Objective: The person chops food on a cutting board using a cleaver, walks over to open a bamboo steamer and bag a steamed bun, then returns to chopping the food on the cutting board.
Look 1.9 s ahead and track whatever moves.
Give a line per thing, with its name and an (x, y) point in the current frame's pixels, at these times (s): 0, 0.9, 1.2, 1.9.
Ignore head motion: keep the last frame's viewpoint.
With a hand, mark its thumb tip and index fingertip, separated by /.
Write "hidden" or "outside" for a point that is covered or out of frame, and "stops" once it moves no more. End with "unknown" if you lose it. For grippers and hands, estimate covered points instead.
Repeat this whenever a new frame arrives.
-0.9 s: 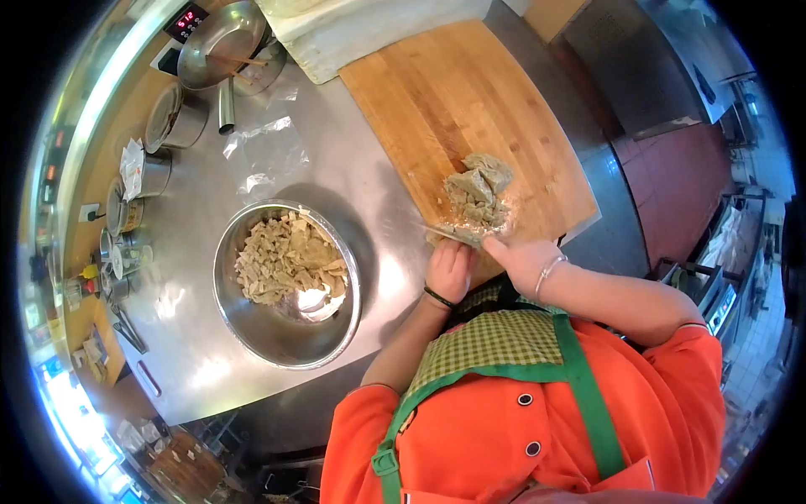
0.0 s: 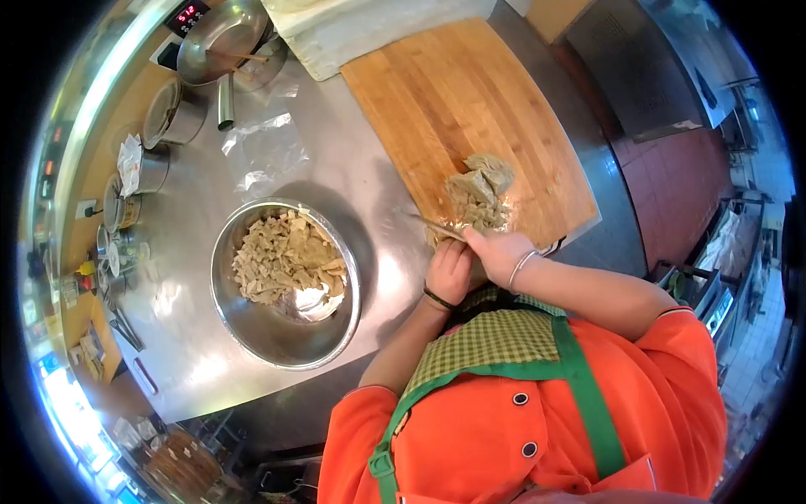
right hand: (484, 252)/(474, 236) (511, 265)/(499, 244) (487, 258)/(474, 239) (498, 267)/(482, 244)

